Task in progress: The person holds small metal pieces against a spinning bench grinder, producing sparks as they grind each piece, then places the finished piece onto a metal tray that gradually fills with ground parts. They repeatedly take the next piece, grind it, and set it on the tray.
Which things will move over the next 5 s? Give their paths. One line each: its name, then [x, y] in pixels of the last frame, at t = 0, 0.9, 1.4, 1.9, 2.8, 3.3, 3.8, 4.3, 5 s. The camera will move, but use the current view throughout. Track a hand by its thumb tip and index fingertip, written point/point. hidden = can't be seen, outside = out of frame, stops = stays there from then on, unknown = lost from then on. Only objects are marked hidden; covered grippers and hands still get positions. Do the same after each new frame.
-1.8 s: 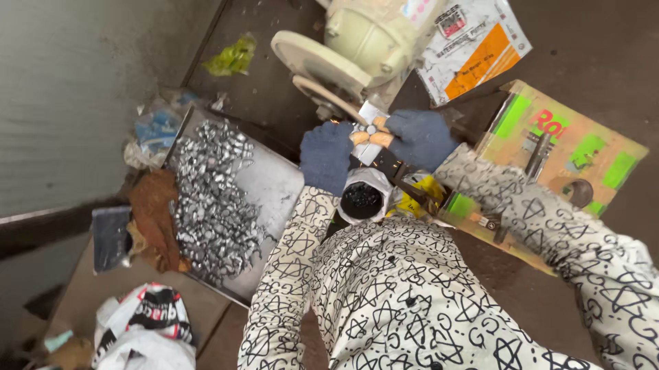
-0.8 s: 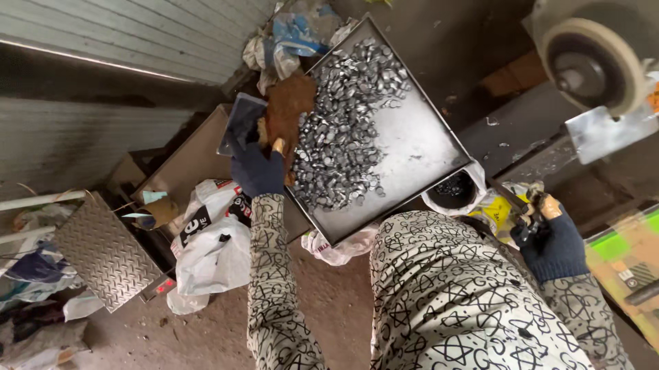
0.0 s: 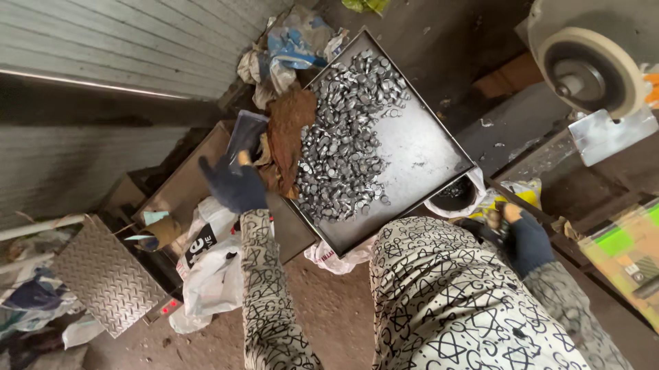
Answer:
left hand: [240, 153]/[223, 156] [347, 142]/[336, 119] [268, 155]/[254, 150] [276, 147]/[252, 156] [314, 149]/[305, 157] [308, 131]/[299, 138] [311, 155]/[307, 160] [307, 153]/[303, 164] [271, 151]/[267, 164]
right hand: [505, 211]/[504, 209] [478, 218]/[477, 214] [493, 213]/[493, 206] [485, 215]/[487, 210] [489, 207]/[488, 203] [487, 211]/[489, 209] stops

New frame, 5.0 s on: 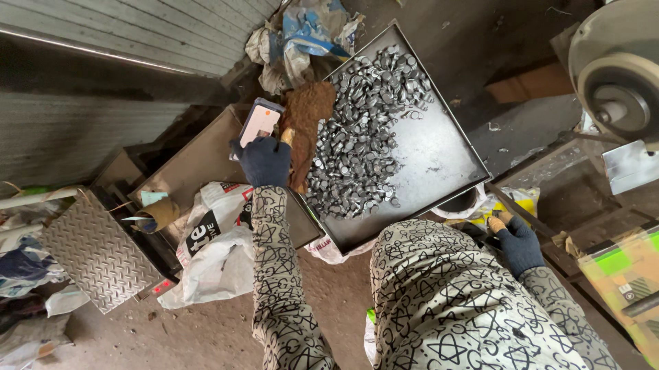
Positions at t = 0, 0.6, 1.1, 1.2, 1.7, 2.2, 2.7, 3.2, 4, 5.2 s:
small metal piece: hidden hidden hidden hidden hidden [563, 212] [620, 136] hidden hidden hidden
small metal piece: hidden hidden hidden hidden hidden hidden hidden hidden [591, 194] [561, 244]
left hand: [282, 140]/[277, 152] [302, 145]/[281, 156] [315, 144]/[301, 147] [346, 148]/[327, 140] [392, 147]/[391, 126] [550, 197]/[548, 191] [571, 137]/[577, 124] [585, 190]/[595, 175] [571, 186]/[582, 169] [446, 143]/[447, 123]
right hand: [490, 217]/[492, 215] [487, 213]/[485, 210] [493, 212]/[494, 207] [493, 213]/[494, 207] [488, 209]/[493, 195] [564, 229]/[572, 212] [627, 158]/[647, 145] [638, 201]/[624, 199] [587, 212]/[603, 184] [571, 216]/[547, 209]

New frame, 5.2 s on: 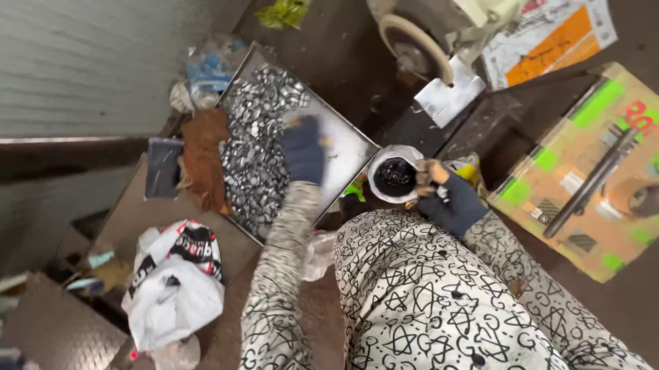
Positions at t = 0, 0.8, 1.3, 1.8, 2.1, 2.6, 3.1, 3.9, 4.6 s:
small metal piece: hidden [449, 88] [499, 105] hidden hidden hidden hidden hidden hidden
small metal piece: hidden hidden hidden hidden hidden hidden hidden [440, 109] [446, 90]
left hand: [324, 135]/[318, 118] [434, 96]/[417, 91] [429, 121]/[435, 109] [324, 135]/[316, 121] [422, 124]/[416, 110] [422, 100]/[419, 87] [434, 147]/[423, 123] [427, 109]/[430, 100] [421, 107]/[420, 85]
right hand: [438, 165]/[424, 166] [451, 103]/[461, 88] [473, 97]/[473, 79] [398, 186]/[396, 176] [426, 147]/[430, 129] [452, 103]/[459, 87] [475, 130]/[466, 124] [446, 125]/[452, 101] [452, 101]/[457, 87]

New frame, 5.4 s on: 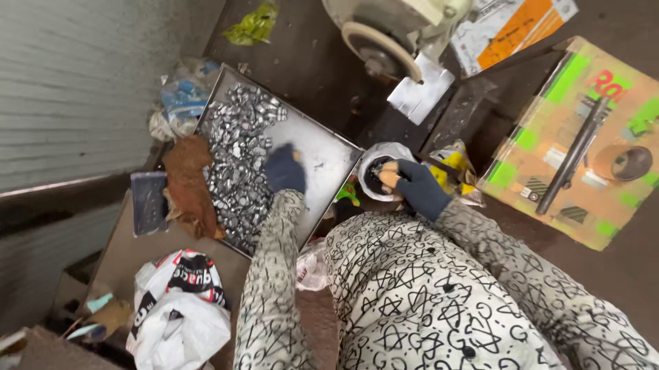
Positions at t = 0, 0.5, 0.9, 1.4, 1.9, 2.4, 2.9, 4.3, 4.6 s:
small metal piece: hidden [420, 100] [413, 94] [412, 96] [414, 85] hidden hidden hidden hidden
left hand: [300, 152]/[293, 137] [406, 106]/[413, 82] [398, 94]/[397, 78] [393, 107]/[389, 80] [397, 104]/[390, 85] [402, 141]/[388, 112] [326, 148]/[312, 124] [404, 157]/[386, 131] [289, 158]/[270, 141]
right hand: [387, 176]/[382, 174] [430, 117]/[429, 94] [421, 105]/[423, 86] [419, 109]/[425, 90] [428, 95]/[427, 80] [441, 131]/[428, 141] [386, 183]/[385, 172] [437, 145]/[420, 156] [416, 175]/[423, 169]

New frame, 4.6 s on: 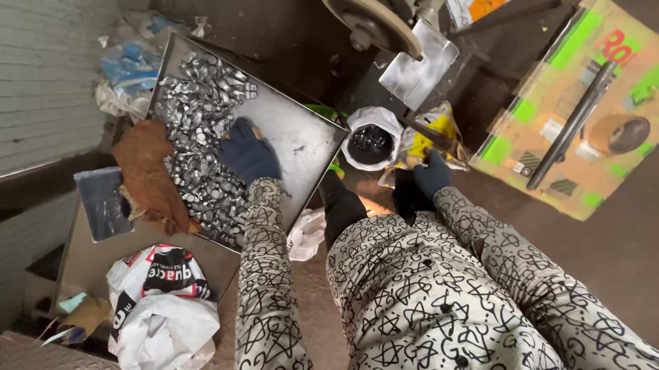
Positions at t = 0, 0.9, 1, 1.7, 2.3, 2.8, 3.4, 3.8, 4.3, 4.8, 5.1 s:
small metal piece: hidden hidden hidden hidden [282, 118] [282, 118] [282, 118] [282, 118] [344, 92] [421, 60] [414, 62]
left hand: [263, 137]/[239, 119] [389, 66]/[375, 61] [387, 75]/[379, 58] [289, 100]/[269, 69] [279, 137]/[267, 114] [372, 153]/[362, 106] [390, 80]/[382, 56] [371, 112]/[364, 84] [382, 140]/[371, 100] [388, 72]/[377, 62] [384, 81]/[382, 56]
right hand: [404, 152]/[410, 144] [416, 78]/[426, 56] [419, 79]/[426, 55] [421, 151]/[400, 157] [383, 170]/[370, 159] [408, 160]/[390, 130] [428, 69]/[422, 51] [441, 104]/[432, 105] [400, 157]/[392, 123] [412, 80]/[426, 63] [432, 65]/[423, 47]

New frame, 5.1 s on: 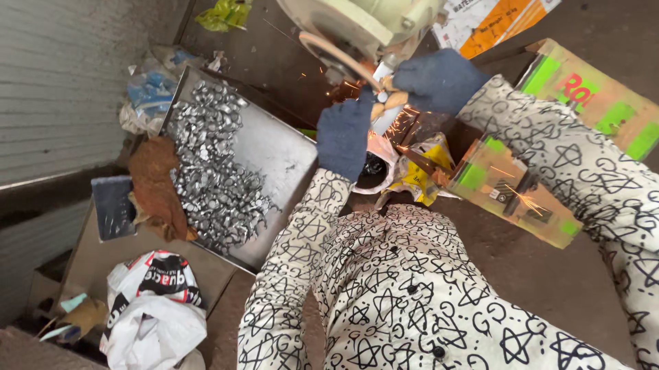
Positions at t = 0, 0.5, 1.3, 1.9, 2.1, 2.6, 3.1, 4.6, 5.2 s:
small metal piece: hidden hidden hidden [386, 96] [384, 97] [388, 203] hidden hidden hidden
left hand: [365, 112]/[363, 91] [288, 115]/[263, 86] [350, 196]/[348, 147] [362, 106]/[358, 95] [369, 115]/[371, 91] [285, 137]/[276, 111] [384, 126]/[389, 98] [312, 152]/[307, 130] [369, 108]/[364, 91]
right hand: [403, 100]/[395, 85] [391, 165]/[382, 175] [369, 213]/[344, 189] [400, 111]/[396, 93] [407, 101]/[393, 86] [379, 173]/[369, 175] [404, 132]/[407, 115] [359, 173]/[362, 158] [388, 111]/[393, 94]

